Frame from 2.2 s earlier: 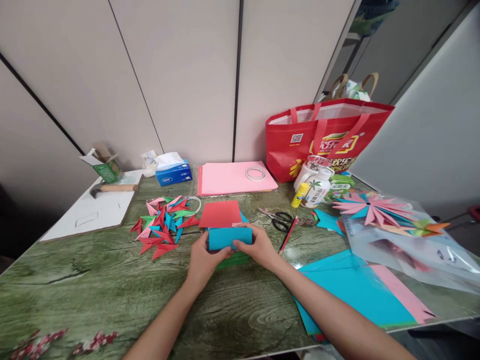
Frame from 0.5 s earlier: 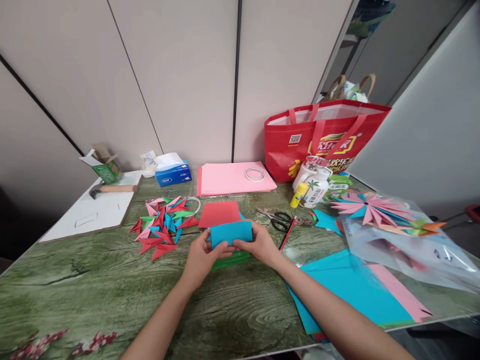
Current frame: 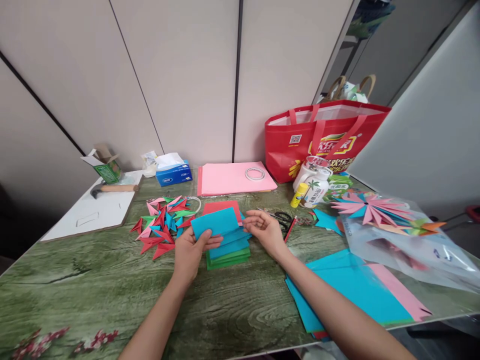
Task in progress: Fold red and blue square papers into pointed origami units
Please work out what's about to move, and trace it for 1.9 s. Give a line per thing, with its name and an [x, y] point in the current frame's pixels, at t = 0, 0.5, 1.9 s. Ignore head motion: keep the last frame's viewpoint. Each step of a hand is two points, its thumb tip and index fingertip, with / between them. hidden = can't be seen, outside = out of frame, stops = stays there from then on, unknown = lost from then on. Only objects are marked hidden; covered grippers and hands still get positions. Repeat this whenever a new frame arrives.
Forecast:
blue square paper: [215, 223] [220, 228] [222, 231]
left hand: [215, 231]/[211, 227] [219, 233]/[214, 229] [221, 233]/[209, 218]
right hand: [244, 227]/[246, 216] [238, 238]/[238, 223] [235, 241]/[233, 235]

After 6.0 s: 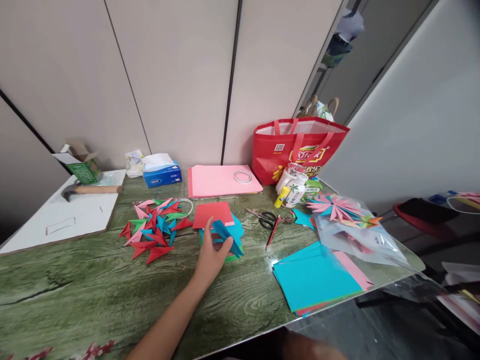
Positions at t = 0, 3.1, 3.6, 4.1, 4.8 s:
blue square paper: [227, 238] [269, 205] [254, 215] [237, 224] [220, 232]
right hand: outside [266, 208]/[261, 205] [256, 220]/[249, 208] [241, 229]/[238, 217] [229, 234]/[227, 216]

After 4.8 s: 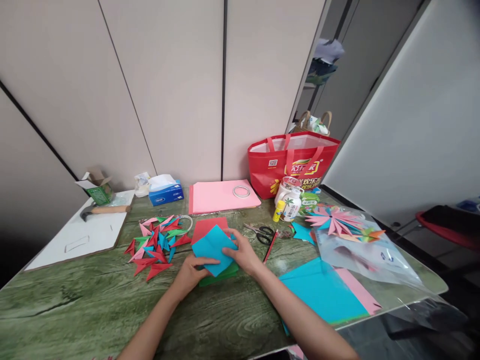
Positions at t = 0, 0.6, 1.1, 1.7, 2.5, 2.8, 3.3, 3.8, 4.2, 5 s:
left hand: [216, 270]/[220, 263] [212, 258]/[207, 241] [210, 253]/[199, 238] [214, 254]/[211, 248] [213, 256]/[210, 249] [214, 256]/[211, 253] [214, 257]/[212, 256] [216, 258]/[212, 257] [216, 259]/[212, 257] [217, 263]/[211, 262]
right hand: [222, 251]/[221, 233] [212, 262]/[215, 246] [215, 259]/[222, 239] [214, 262]/[217, 244] [214, 267]/[218, 253] [215, 267]/[218, 253] [216, 264]/[219, 250] [216, 265]/[220, 252] [215, 265]/[217, 256] [216, 268]/[219, 259]

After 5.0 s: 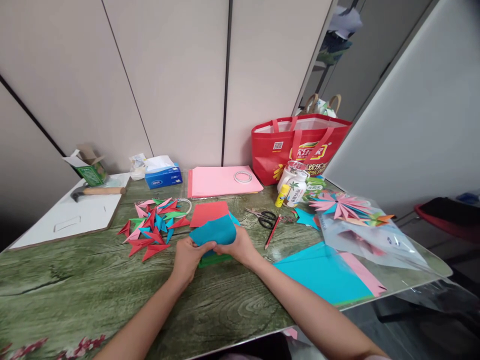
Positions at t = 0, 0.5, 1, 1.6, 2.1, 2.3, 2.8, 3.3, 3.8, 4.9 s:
blue square paper: [214, 232] [211, 228] [214, 229] [216, 225] [217, 226] [217, 232] [218, 225] stops
left hand: [217, 244]/[210, 243] [213, 240]/[207, 238] [215, 242]/[209, 240] [213, 240]/[213, 232] [214, 237]/[208, 224] [213, 237]/[205, 224] [209, 235]/[211, 228] [214, 240]/[214, 227] [221, 245]/[217, 228] [221, 245]/[218, 232]
right hand: [214, 248]/[218, 240] [218, 247]/[216, 227] [216, 248]/[217, 230] [218, 246]/[221, 238] [218, 240]/[218, 231] [224, 234]/[227, 227] [229, 229]/[228, 231] [221, 242]/[223, 240] [221, 238]/[226, 234] [220, 242]/[222, 238]

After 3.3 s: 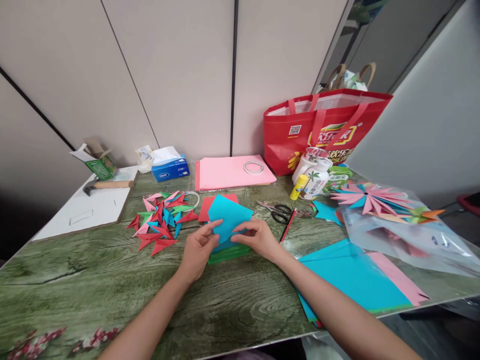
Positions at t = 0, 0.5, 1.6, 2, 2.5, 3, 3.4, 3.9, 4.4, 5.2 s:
left hand: [222, 236]/[223, 222] [230, 242]/[226, 223] [230, 242]/[227, 227] [227, 241]/[225, 227] [223, 237]/[221, 224] [210, 223]/[208, 208] [212, 226]/[200, 207] [214, 230]/[215, 219] unknown
right hand: [230, 239]/[232, 235] [230, 234]/[236, 229] [229, 238]/[231, 233] [230, 239]/[234, 225] [240, 224]/[239, 221] [237, 230]/[235, 226] [234, 231]/[233, 227] [235, 236]/[224, 230] [228, 241]/[231, 237] [229, 234]/[237, 232]

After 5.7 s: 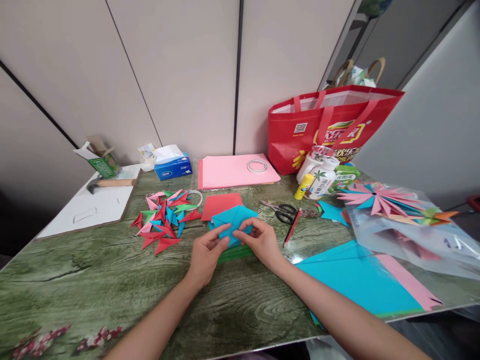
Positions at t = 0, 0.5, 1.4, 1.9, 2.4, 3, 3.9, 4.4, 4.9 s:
blue square paper: [233, 223] [234, 223] [231, 222] [229, 221] [233, 236] [227, 229] [226, 228] [229, 225] [229, 225]
left hand: [231, 240]/[231, 226] [228, 236]/[230, 225] [231, 241]/[228, 223] [227, 238]/[225, 221] [224, 236]/[224, 220] [220, 230]/[221, 220] [227, 239]/[223, 218] [233, 243]/[228, 220] [231, 242]/[227, 221]
right hand: [234, 232]/[240, 233] [235, 232]/[241, 232] [232, 241]/[237, 230] [243, 231]/[242, 222] [241, 229]/[244, 226] [243, 232]/[234, 227] [234, 251]/[231, 239] [236, 237]/[242, 229] [235, 235]/[240, 232]

